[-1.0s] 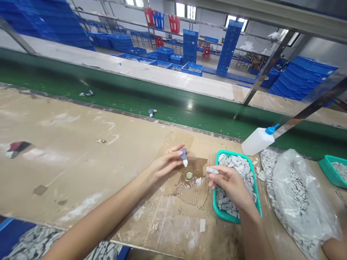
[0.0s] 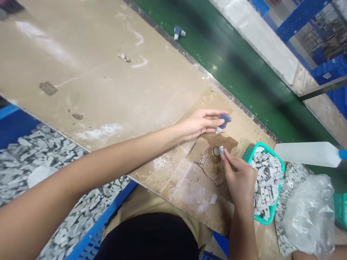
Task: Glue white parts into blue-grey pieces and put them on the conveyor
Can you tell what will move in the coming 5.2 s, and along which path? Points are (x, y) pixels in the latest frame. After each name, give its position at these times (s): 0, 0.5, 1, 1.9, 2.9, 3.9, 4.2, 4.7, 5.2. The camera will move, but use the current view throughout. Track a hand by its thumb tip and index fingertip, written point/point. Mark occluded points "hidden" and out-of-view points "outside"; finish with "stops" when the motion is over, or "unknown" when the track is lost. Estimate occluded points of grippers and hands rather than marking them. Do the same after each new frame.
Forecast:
blue-grey plastic piece: (224, 120) (224, 118) (225, 120) (224, 133) (227, 150) (225, 151) (226, 155) (222, 159) (221, 161)
small white part: (222, 150) (218, 151) (217, 150) (233, 148) (232, 149) (228, 147) (228, 151) (230, 157) (232, 160)
left hand: (224, 123)/(228, 115) (223, 121)/(227, 118) (224, 123)/(226, 119) (223, 138)/(225, 134) (226, 155)/(230, 150) (227, 157)/(227, 150) (235, 165)/(226, 151) (224, 160)/(226, 155) (224, 162)/(225, 155)
right hand: (224, 156)/(221, 150) (221, 156)/(217, 151) (221, 156)/(216, 152) (234, 156)/(235, 148) (240, 163)/(240, 153) (234, 166)/(225, 152) (234, 164)/(224, 152) (235, 164)/(226, 153) (237, 169)/(233, 154)

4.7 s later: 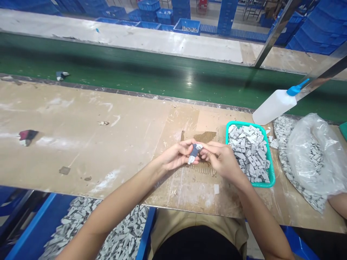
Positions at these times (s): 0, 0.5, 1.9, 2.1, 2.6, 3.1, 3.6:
blue-grey plastic piece: (194, 152) (191, 154) (197, 145) (195, 145) (187, 137) (183, 135) (173, 120)
small white part: (199, 147) (197, 149) (202, 144) (201, 143) (187, 130) (183, 129) (173, 114)
left hand: (196, 152)/(197, 148) (193, 153)/(193, 148) (199, 147)/(198, 136) (198, 147)/(196, 143) (188, 140)/(187, 129) (182, 141)/(182, 128) (172, 123)/(172, 112)
right hand: (206, 150)/(192, 146) (204, 153)/(190, 144) (237, 154)/(233, 142) (239, 154)/(234, 149) (237, 151)/(231, 150) (239, 154)/(233, 152) (241, 148)/(234, 141)

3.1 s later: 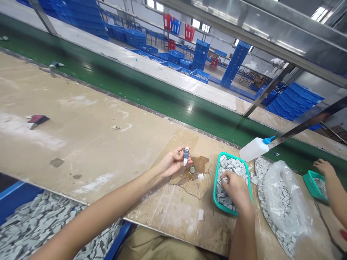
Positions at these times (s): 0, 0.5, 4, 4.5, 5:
blue-grey plastic piece: (186, 155) (180, 141) hidden hidden (159, 107)
small white part: (187, 149) (181, 136) hidden hidden (162, 106)
left hand: (184, 159)/(186, 149) (180, 143)/(182, 135) unknown
right hand: (227, 183)/(222, 180) (229, 176)/(223, 169) (232, 165)/(228, 159) (232, 165)/(228, 162) (240, 162)/(237, 161)

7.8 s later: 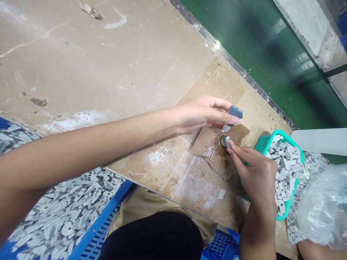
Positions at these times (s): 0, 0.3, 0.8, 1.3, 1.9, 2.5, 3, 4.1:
blue-grey plastic piece: (235, 113) (235, 117) (231, 117) (231, 137) (233, 145) (232, 143) (236, 144) (247, 137)
small white part: (228, 142) (228, 141) (245, 137) (333, 141) (311, 148) (290, 143) (293, 148) (275, 136)
left hand: (238, 123)/(240, 118) (240, 128)/(242, 123) (243, 121)/(238, 119) (240, 146)/(240, 141) (236, 148)/(242, 146) (232, 147)/(244, 146) (233, 137)/(248, 145) (254, 139)/(245, 132)
right hand: (230, 150)/(224, 144) (230, 150)/(223, 145) (236, 149)/(229, 139) (265, 157)/(276, 146) (261, 158)/(265, 146) (255, 157)/(252, 143) (253, 161)/(258, 146) (290, 159)/(280, 147)

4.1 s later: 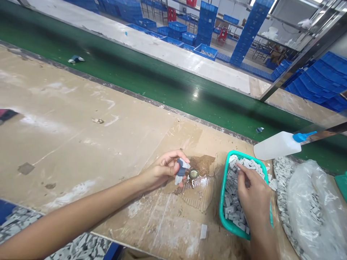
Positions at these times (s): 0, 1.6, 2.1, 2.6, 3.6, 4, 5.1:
blue-grey plastic piece: (181, 170) hidden hidden hidden (172, 96) stops
small white part: (186, 165) hidden hidden hidden (167, 96) stops
blue-grey plastic piece: (260, 130) (260, 130) (260, 130) (260, 130) (212, 134) (191, 156) (199, 167)
small white part: hidden hidden hidden hidden (249, 168) (230, 181) (205, 173)
right hand: (241, 173)/(235, 165) (241, 178)/(244, 169) unknown

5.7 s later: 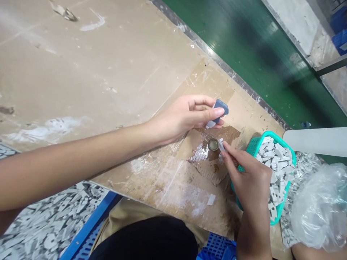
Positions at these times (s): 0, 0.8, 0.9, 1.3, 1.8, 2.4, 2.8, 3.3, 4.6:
blue-grey plastic piece: (220, 110) (229, 112) (230, 113) (230, 114) (219, 130) (218, 149) (213, 147) (204, 127) (209, 33)
small white part: (221, 144) (214, 145) (214, 145) (214, 145) (238, 143) (230, 147) (224, 146) (232, 126) (233, 34)
left hand: (226, 113)/(223, 114) (227, 115)/(225, 120) (227, 117)/(225, 120) (227, 118)/(226, 121) (222, 139)/(222, 134) (223, 153)/(231, 150) (219, 154)/(227, 152) (233, 140)/(234, 125) (230, 36)/(226, 28)
right hand: (225, 155)/(221, 142) (220, 155)/(214, 145) (219, 155)/(213, 145) (219, 156)/(214, 145) (240, 155)/(243, 141) (239, 162)/(238, 149) (233, 164)/(225, 148) (284, 165)/(286, 142) (263, 171)/(258, 166)

